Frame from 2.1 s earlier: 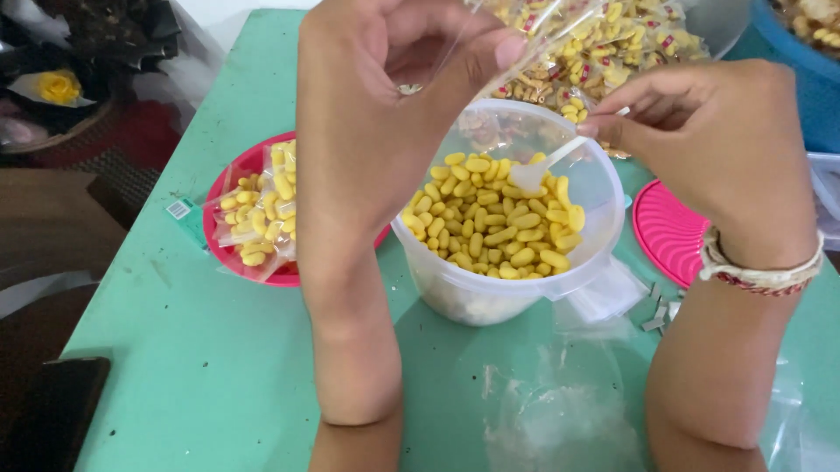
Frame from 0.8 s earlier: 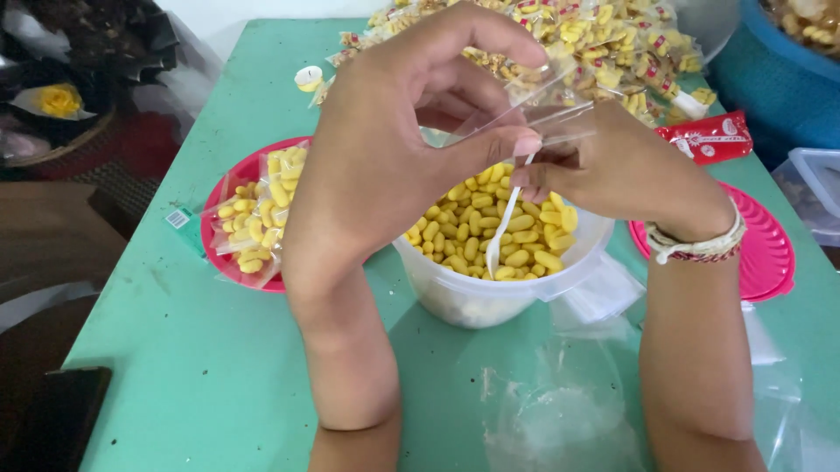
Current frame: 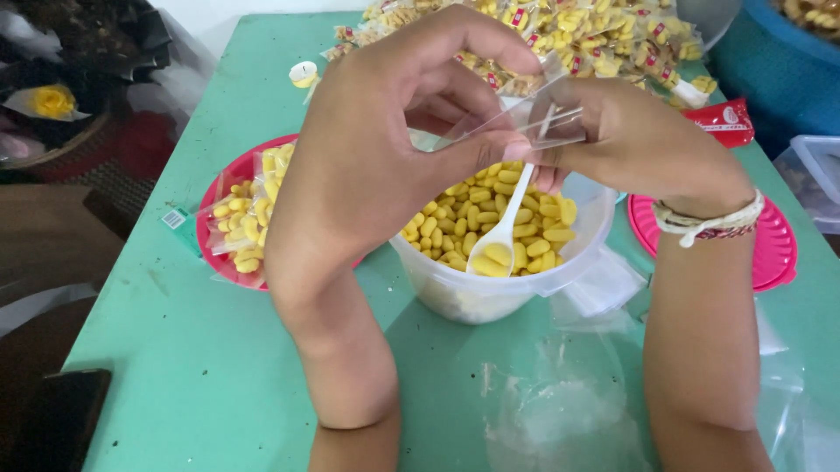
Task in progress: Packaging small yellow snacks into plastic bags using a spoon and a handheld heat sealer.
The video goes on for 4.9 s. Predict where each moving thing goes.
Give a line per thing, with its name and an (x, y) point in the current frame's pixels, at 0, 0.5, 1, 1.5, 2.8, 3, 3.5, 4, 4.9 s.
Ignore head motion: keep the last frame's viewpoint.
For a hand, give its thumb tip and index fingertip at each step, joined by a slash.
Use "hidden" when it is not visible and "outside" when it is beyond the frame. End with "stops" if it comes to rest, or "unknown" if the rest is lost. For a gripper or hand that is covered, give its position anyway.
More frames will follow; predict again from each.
white plastic spoon: (513, 207) (531, 178) (635, 86) (635, 71) (678, 28) (670, 38) (653, 52) (612, 89) (620, 89)
small clear plastic bag: (518, 121) (511, 136) (496, 135) (514, 136) (518, 122) (513, 123) (506, 125) (500, 148) (500, 149)
left hand: (537, 137)/(527, 84) (527, 157)/(529, 99) (493, 148)/(493, 99) (520, 150)/(513, 94) (527, 142)/(518, 96) (527, 144)/(517, 91) (523, 144)/(515, 94) (521, 159)/(517, 110) (533, 155)/(529, 115)
right hand: (509, 156)/(523, 149) (553, 112)/(570, 109) (739, 4)/(739, 2) (772, 7)/(740, 17) (827, 126)/(785, 57) (814, 63)/(777, 10) (820, 74)/outside (742, 14)/(722, 12) (835, 78)/(763, 11)

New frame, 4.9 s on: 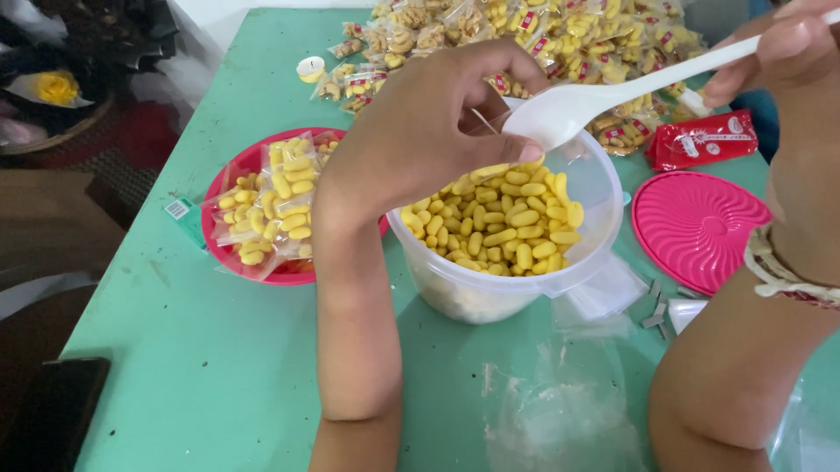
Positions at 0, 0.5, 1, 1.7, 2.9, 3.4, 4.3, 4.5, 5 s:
white plastic spoon: (627, 90) (650, 77) (665, 68) (652, 75) (522, 192) (492, 211) (542, 177) (558, 166) (637, 78)
small clear plastic bag: (509, 144) (514, 131) (511, 134) (517, 150) (487, 103) (479, 103) (475, 106) (473, 103) (472, 120)
yellow oval snack piece: hidden hidden hidden hidden hidden hidden (469, 251) (411, 379) (411, 379)
left hand: (542, 151)/(539, 111) (535, 137)/(537, 99) (535, 147)/(525, 103) (541, 164)/(543, 110) (520, 121)/(507, 56) (508, 121)/(502, 60) (506, 123)/(497, 60) (501, 120)/(491, 62) (506, 129)/(493, 73)

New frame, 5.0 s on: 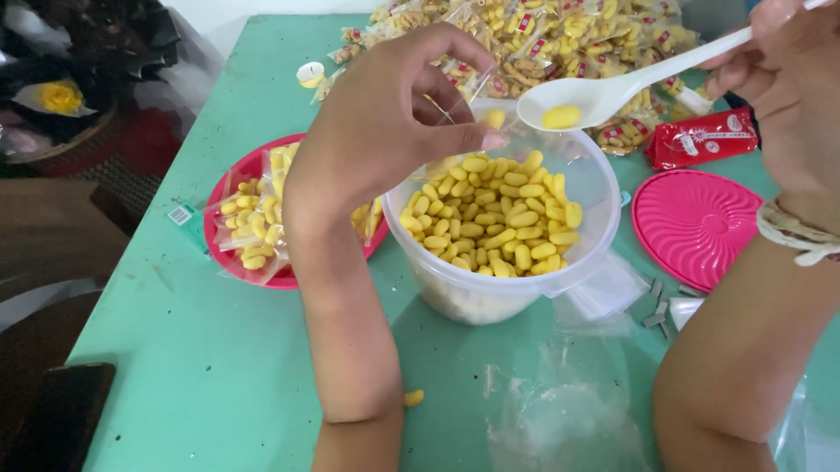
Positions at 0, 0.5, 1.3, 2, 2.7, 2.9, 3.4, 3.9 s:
white plastic spoon: (635, 81) (641, 54) (633, 44) (490, 204) (496, 220) (502, 216) (500, 221) (490, 243)
small clear plastic bag: (470, 128) (478, 140) (484, 133) (478, 111) (483, 116) (481, 120) (473, 146) (476, 149)
left hand: (503, 137)/(490, 82) (523, 153)/(507, 90) (528, 123)/(523, 67) (470, 88)/(510, 56) (516, 92)/(512, 59) (512, 93)/(506, 66) (510, 125)/(506, 93) (512, 124)/(508, 94)
right hand: (764, 30)/(729, 49) (787, 30)/(758, 7) outside/(731, 43) (513, 167)/(513, 164) (508, 197)/(507, 177) (517, 226)/(510, 201) (539, 195)/(518, 215) (518, 219)/(499, 242)

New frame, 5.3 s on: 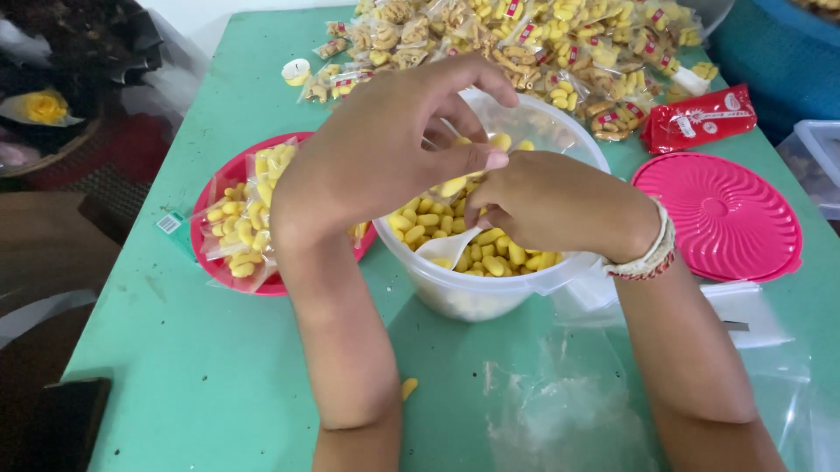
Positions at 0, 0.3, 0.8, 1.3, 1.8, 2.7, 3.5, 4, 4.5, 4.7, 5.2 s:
white plastic spoon: (459, 241) (460, 243) (478, 235) (515, 190) (579, 146) (566, 115) (601, 84) (513, 211) stops
small clear plastic bag: (472, 165) (487, 174) (472, 136) (448, 138) (452, 170) (458, 188) (467, 177) (466, 174) (467, 173) (469, 175) (472, 179)
left hand: (508, 156)/(512, 113) (512, 166)/(519, 125) (504, 113)/(486, 90) (477, 125)/(455, 88) (485, 167)/(474, 120) (499, 183)/(497, 114) (499, 169)/(497, 113) (502, 164)/(495, 119) (501, 167)/(492, 120) (506, 169)/(496, 122) (505, 169)/(498, 127)
right hand: (488, 209)/(473, 229) (490, 204)/(466, 215) (513, 209)/(488, 229) (561, 172)/(530, 178) (639, 120)/(605, 123) (636, 83)/(592, 80) (667, 49)/(637, 53) (600, 118)/(588, 99) (589, 118)/(579, 103) (591, 120)/(580, 108) (553, 167)/(540, 147)

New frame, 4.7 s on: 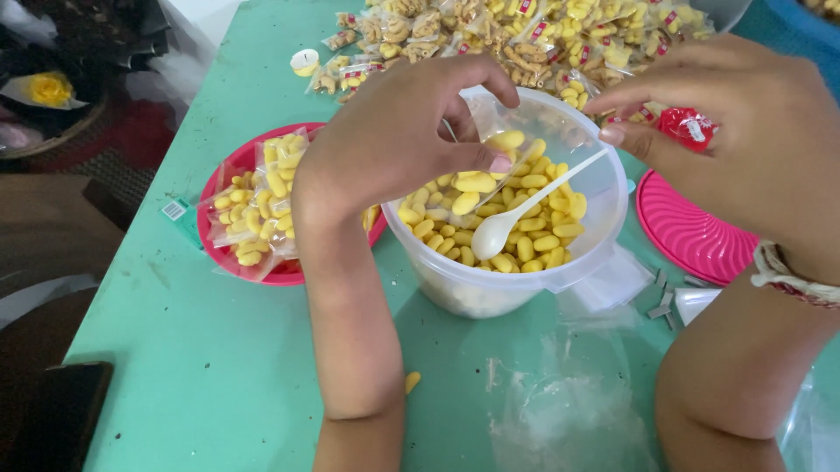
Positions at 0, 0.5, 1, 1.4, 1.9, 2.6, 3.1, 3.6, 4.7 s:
small clear plastic bag: (480, 170) (483, 175) (484, 191) (495, 168) (538, 121) (588, 88) (574, 29) (524, 101) (519, 170)
left hand: (518, 165)/(509, 118) (517, 166)/(511, 124) (515, 182)/(522, 137) (512, 163)/(520, 113) (566, 98)/(551, 92) (620, 53)/(623, 46) outside (532, 95)/(512, 60) (516, 153)/(522, 134)
right hand: (605, 120)/(594, 107) (564, 166)/(551, 145) (509, 185)/(504, 167) (528, 178)/(527, 156) (565, 111)/(578, 109) (615, 60)/(634, 67) (596, 3)/(606, 8) (549, 57)/(562, 64) (529, 145)/(544, 137)

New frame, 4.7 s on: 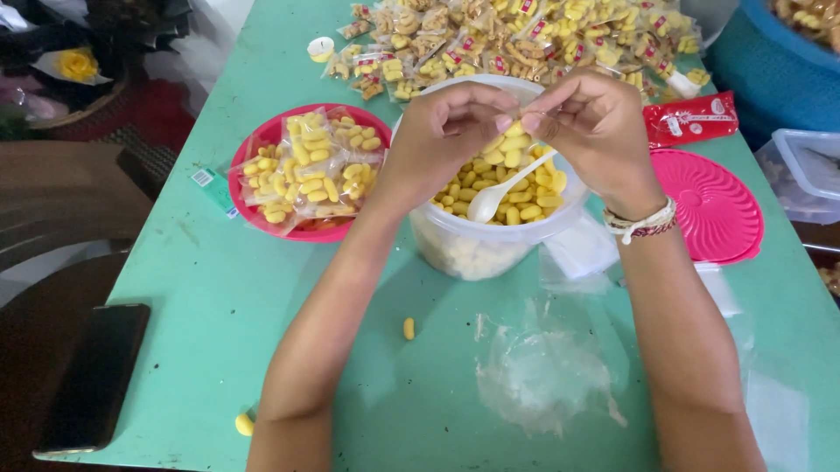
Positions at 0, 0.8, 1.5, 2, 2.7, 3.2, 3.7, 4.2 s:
small clear plastic bag: (512, 138) (511, 133) (512, 130) (512, 136) (505, 135) (521, 152) stops
left hand: (509, 122)/(515, 108) (499, 100)/(509, 102) (494, 97)/(508, 81) (489, 100)/(503, 102) (493, 104)/(504, 90) (500, 118)/(511, 106) (497, 116)/(515, 114) (505, 120)/(518, 117)
right hand: (521, 119)/(533, 113) (537, 97)/(531, 82) (537, 96)/(534, 76) (538, 97)/(534, 95) (528, 98)/(522, 92) (536, 116)/(536, 105) (540, 124)/(534, 118) (534, 133)/(533, 118)

